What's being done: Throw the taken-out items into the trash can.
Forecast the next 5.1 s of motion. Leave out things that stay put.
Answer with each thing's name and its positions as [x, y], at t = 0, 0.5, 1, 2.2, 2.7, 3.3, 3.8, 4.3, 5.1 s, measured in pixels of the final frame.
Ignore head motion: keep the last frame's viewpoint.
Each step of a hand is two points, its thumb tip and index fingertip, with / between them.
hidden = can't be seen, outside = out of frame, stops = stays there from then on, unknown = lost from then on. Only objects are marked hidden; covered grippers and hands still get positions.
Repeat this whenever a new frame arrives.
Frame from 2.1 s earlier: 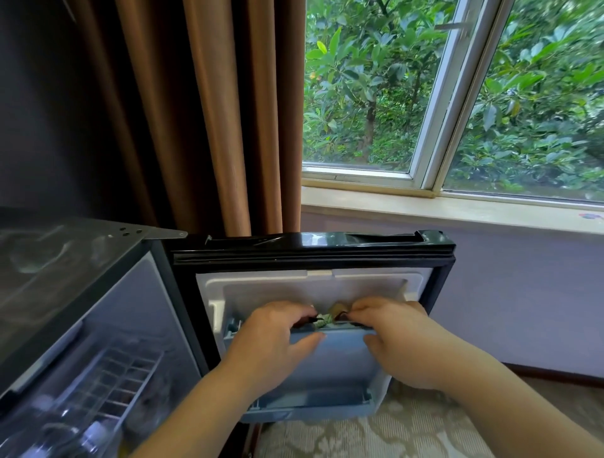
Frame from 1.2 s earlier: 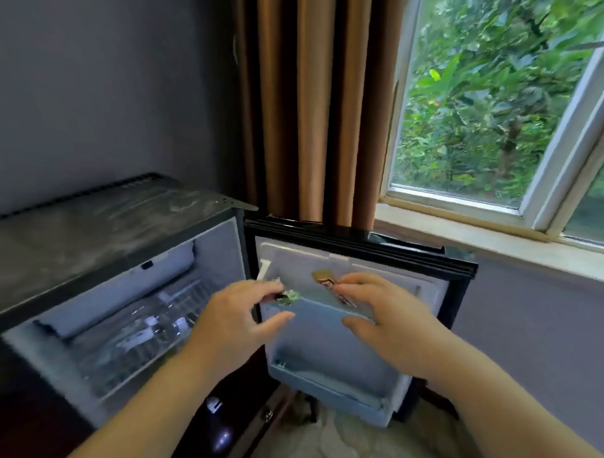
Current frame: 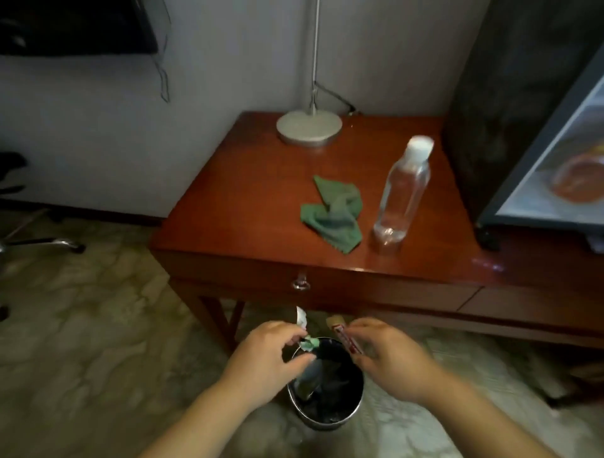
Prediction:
left hand: [315, 356]/[310, 332] [333, 384]/[330, 359] unknown
right hand: [355, 356]/[340, 329] [366, 384]/[364, 352] unknown

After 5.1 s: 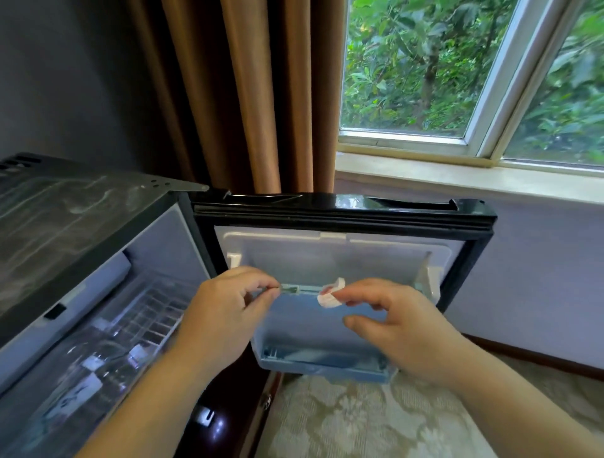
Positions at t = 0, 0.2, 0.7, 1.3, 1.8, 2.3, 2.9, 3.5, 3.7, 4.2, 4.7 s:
crumpled white wrapper: [331, 294] [351, 321] outside outside outside hidden hidden hidden hidden hidden hidden
small green wrapper strip: [290, 289] [305, 314] outside outside outside hidden hidden hidden hidden hidden hidden
clear water bottle with white cap: [77, 395] [77, 395] [77, 395] [77, 395] [77, 395] [77, 395] [77, 395] [77, 395] [77, 395] [93, 379] [108, 386]
left hand: [273, 293]/[278, 293] [285, 317]/[291, 316] outside outside outside outside outside outside outside/[79, 433] [122, 380]/[96, 353] [118, 391]/[97, 366]
right hand: [345, 316]/[329, 294] [366, 339]/[346, 322] outside outside outside outside outside [226, 456]/[203, 422] [181, 410]/[167, 375] [136, 337]/[116, 330] [140, 360]/[124, 355]

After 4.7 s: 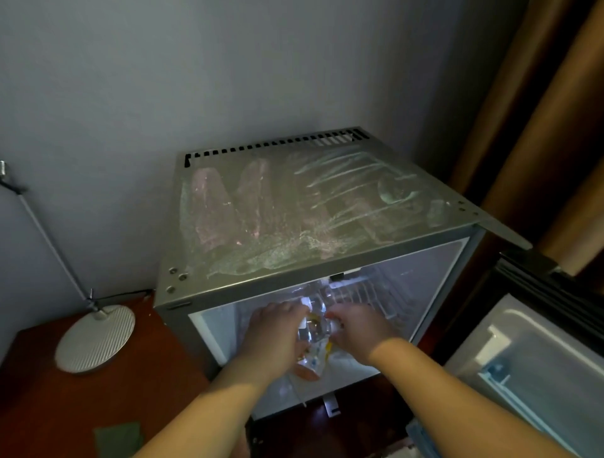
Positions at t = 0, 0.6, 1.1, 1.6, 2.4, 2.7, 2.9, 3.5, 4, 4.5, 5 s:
clear water bottle with white cap: [304, 327] [312, 326] [321, 332] [315, 373] outside outside outside outside stops
clear water bottle with white cap: [354, 297] [354, 297] [354, 297] [354, 297] [354, 297] [354, 297] [354, 297] [354, 297] [354, 297] [346, 318] [345, 318]
left hand: [310, 341]/[310, 311] [319, 346]/[320, 307] [332, 347]/[331, 310] [335, 399]/[318, 351] outside outside outside outside [248, 428]/[254, 363] [330, 335]/[319, 299] [325, 330]/[325, 314]
right hand: [333, 331]/[325, 315] [339, 332]/[334, 312] [349, 341]/[343, 322] [334, 368]/[324, 342] outside outside outside outside [292, 399]/[300, 364] [337, 337]/[338, 293] [347, 329]/[339, 294]

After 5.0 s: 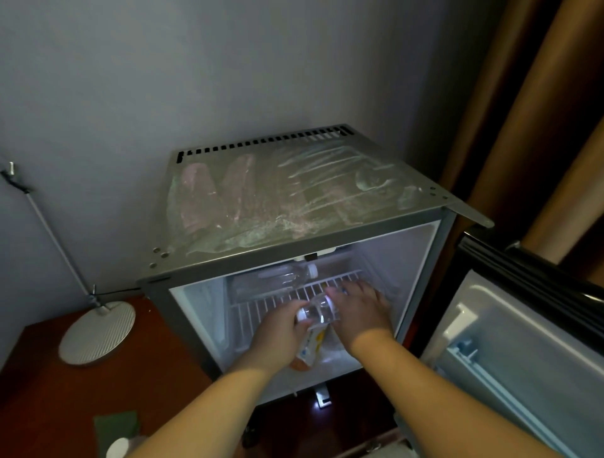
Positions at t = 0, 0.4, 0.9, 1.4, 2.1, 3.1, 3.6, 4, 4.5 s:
clear water bottle with white cap: [332, 308] [319, 327] [227, 429] [32, 438] outside outside stops
clear water bottle with white cap: [278, 279] [278, 279] [278, 279] [278, 279] [278, 279] [278, 279] [278, 279] [278, 279] [275, 293]
left hand: [311, 318]/[312, 303] [298, 335]/[300, 318] [186, 394]/[195, 376] outside outside outside/[8, 383] [220, 348]/[223, 313] [272, 338]/[264, 294] [280, 323]/[271, 286]
right hand: [333, 317]/[327, 284] [312, 349]/[309, 307] outside/[189, 394] outside outside [13, 442]/[50, 375] [280, 369]/[292, 333] [301, 324]/[307, 293] [306, 304]/[305, 286]

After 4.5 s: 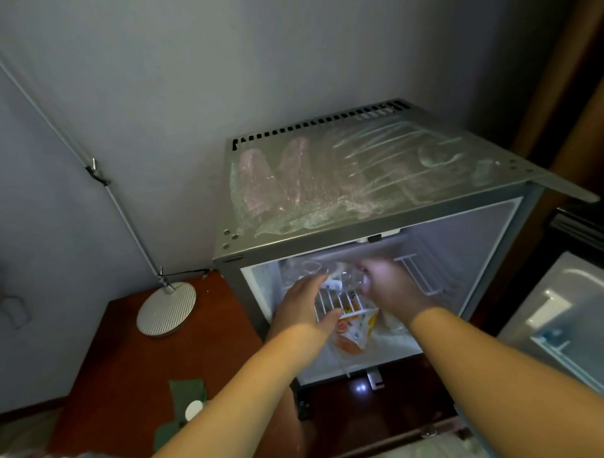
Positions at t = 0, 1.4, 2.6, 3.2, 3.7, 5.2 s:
clear water bottle with white cap: [328, 276] [53, 377] [78, 415] stops
thin clear plastic straw: hidden hidden hidden hidden [322, 390] [334, 357]
left hand: [337, 305]/[327, 269] [32, 412]/[36, 353] [28, 426]/[39, 397] [120, 357]/[135, 312] [318, 383]/[319, 333] [308, 403]/[303, 373]
right hand: [359, 287]/[358, 270] outside [13, 416]/[34, 395] [151, 364]/[174, 323] [358, 393]/[363, 353] [343, 373]/[349, 377]

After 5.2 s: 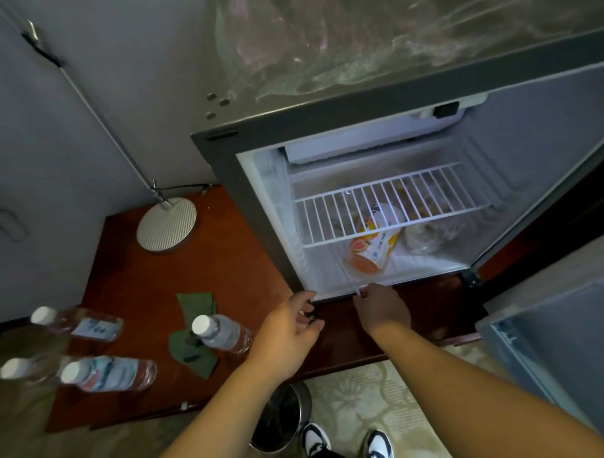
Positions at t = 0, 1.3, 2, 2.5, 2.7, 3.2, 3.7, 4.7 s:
thin clear plastic straw: [347, 277] [280, 422] outside outside hidden hidden hidden hidden
orange juice bottle with fruit label: [375, 241] [375, 241] [375, 241] [375, 241] [375, 241] [375, 241] [372, 241] [296, 365]
left hand: [320, 321]/[315, 291] [277, 418]/[279, 413] outside/[181, 450] [198, 441]/[209, 403] [266, 389]/[274, 353] [374, 286]/[366, 254] [387, 266]/[359, 248] [266, 428]/[254, 368]
right hand: [356, 292]/[362, 296] [292, 415]/[303, 423] [198, 457]/[212, 443] [248, 434]/[263, 411] [320, 382]/[333, 362] [403, 290]/[404, 280] [411, 279]/[414, 268] [331, 330]/[351, 307]

